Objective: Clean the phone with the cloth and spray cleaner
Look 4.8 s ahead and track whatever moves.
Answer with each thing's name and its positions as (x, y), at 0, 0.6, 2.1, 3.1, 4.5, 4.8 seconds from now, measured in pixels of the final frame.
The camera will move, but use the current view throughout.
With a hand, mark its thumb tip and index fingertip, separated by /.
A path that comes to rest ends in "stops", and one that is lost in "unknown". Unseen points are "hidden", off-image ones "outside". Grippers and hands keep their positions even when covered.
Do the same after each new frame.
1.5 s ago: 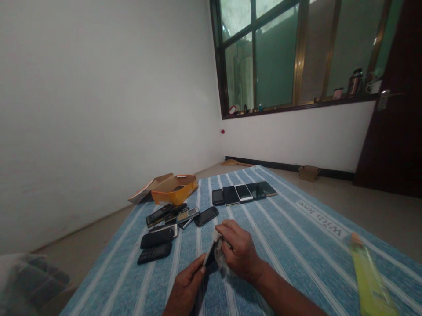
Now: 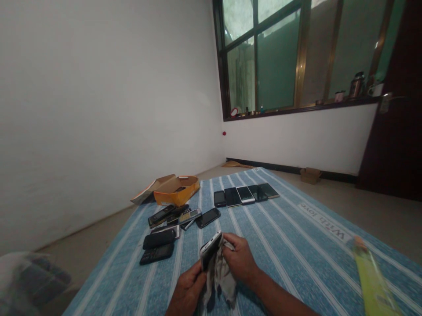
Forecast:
white-edged smartphone: (210, 251) (211, 251) (201, 262) (209, 261) (216, 255) (216, 256)
grey cleaning cloth: (222, 277) (222, 280) (225, 279) (228, 273) (232, 261) (232, 261)
left hand: (211, 268)/(218, 267) (213, 269)/(217, 265) (213, 268)/(213, 274) (207, 264)/(206, 254) (203, 258)/(208, 265) (203, 258)/(207, 265)
right hand: (223, 250)/(212, 245) (222, 255)/(211, 252) (225, 258)/(215, 254) (227, 255)/(221, 253) (236, 242)/(229, 240) (235, 243)/(228, 241)

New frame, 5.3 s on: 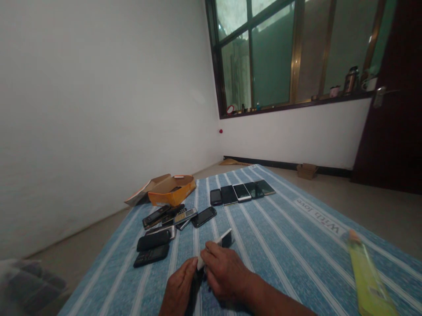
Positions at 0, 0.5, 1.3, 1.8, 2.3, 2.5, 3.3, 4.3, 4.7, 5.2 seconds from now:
white-edged smartphone: (214, 249) (210, 255) (211, 254) (212, 254) (212, 253) (212, 253) (212, 252) (217, 245) (220, 241) (220, 243)
grey cleaning cloth: (206, 262) (226, 259) (228, 259) (229, 257) (228, 256) (229, 257) (229, 257) (201, 284) (206, 265) (204, 275)
right hand: (210, 271)/(201, 263) (230, 241)/(223, 238) (233, 239)/(224, 236) (236, 234)/(226, 231) (233, 234)/(225, 232) (233, 234)/(226, 236) (234, 234)/(227, 236) (205, 279)/(194, 266) (211, 264)/(203, 259) (208, 277)/(196, 265)

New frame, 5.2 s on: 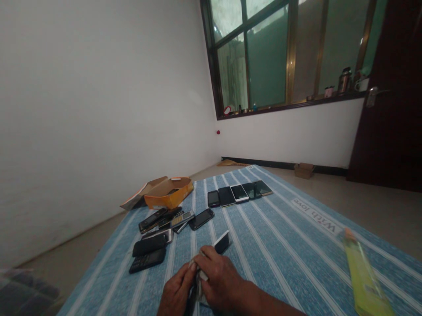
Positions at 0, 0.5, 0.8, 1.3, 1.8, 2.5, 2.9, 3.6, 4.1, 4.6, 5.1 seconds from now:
white-edged smartphone: (218, 246) (202, 268) (203, 269) (224, 240) (201, 267) (224, 239) (202, 265) (199, 272) (200, 271) (205, 261) (202, 267)
grey cleaning cloth: (201, 279) (204, 260) (205, 258) (197, 261) (205, 254) (219, 247) (209, 250) (226, 247) (228, 245) (218, 242) (211, 247)
right hand: (206, 282)/(193, 269) (208, 257)/(207, 251) (207, 252)/(207, 242) (196, 281)/(193, 266) (208, 257)/(204, 252) (195, 269)/(191, 266) (213, 252)/(207, 247) (204, 269)/(195, 257) (205, 268)/(198, 256) (218, 249)/(211, 241) (213, 257)/(205, 249)

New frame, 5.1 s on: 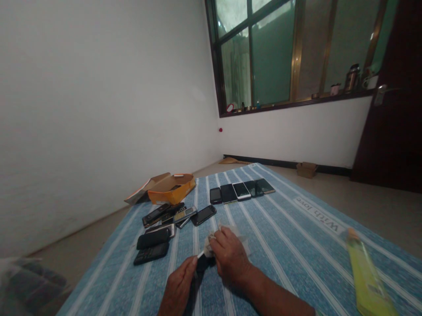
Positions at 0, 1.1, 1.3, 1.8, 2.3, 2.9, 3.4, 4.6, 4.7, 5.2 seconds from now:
white-edged smartphone: (204, 261) (207, 256) (209, 254) (210, 254) (204, 264) (204, 268) (210, 258) (207, 269) (208, 265) (213, 260)
grey cleaning cloth: (214, 242) (218, 239) (223, 234) (223, 233) (216, 244) (222, 243) (223, 239) (212, 253) (215, 250) (219, 243)
left hand: (199, 258)/(204, 266) (200, 258)/(204, 266) (200, 258)/(204, 265) (201, 257)/(204, 267) (201, 258)/(206, 264) (201, 259)/(208, 265) (201, 261)/(206, 273) (203, 263)/(210, 269) (203, 262)/(210, 268) (206, 261)/(212, 263)
right hand: (215, 252)/(207, 243) (221, 245)/(212, 237) (229, 239)/(218, 233) (230, 237)/(220, 232) (214, 252)/(205, 245) (210, 259)/(203, 252) (227, 242)/(218, 237) (217, 254)/(209, 251) (219, 251)/(212, 248) (223, 247)/(216, 244)

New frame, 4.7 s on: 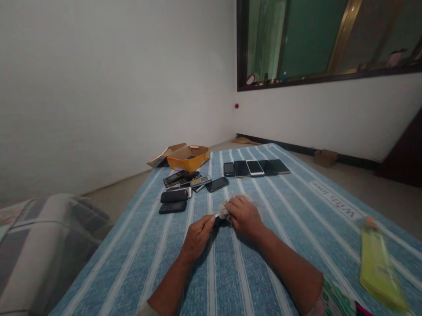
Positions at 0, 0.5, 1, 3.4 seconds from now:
grey cleaning cloth: (226, 211) (230, 207) (231, 206) (248, 204)
left hand: (216, 218)/(220, 224) (218, 217)/(222, 220) (220, 216)/(223, 218) (225, 214)/(223, 225)
right hand: (230, 212)/(223, 209) (233, 210)/(227, 207) (235, 209)/(227, 207) (241, 213)/(235, 215)

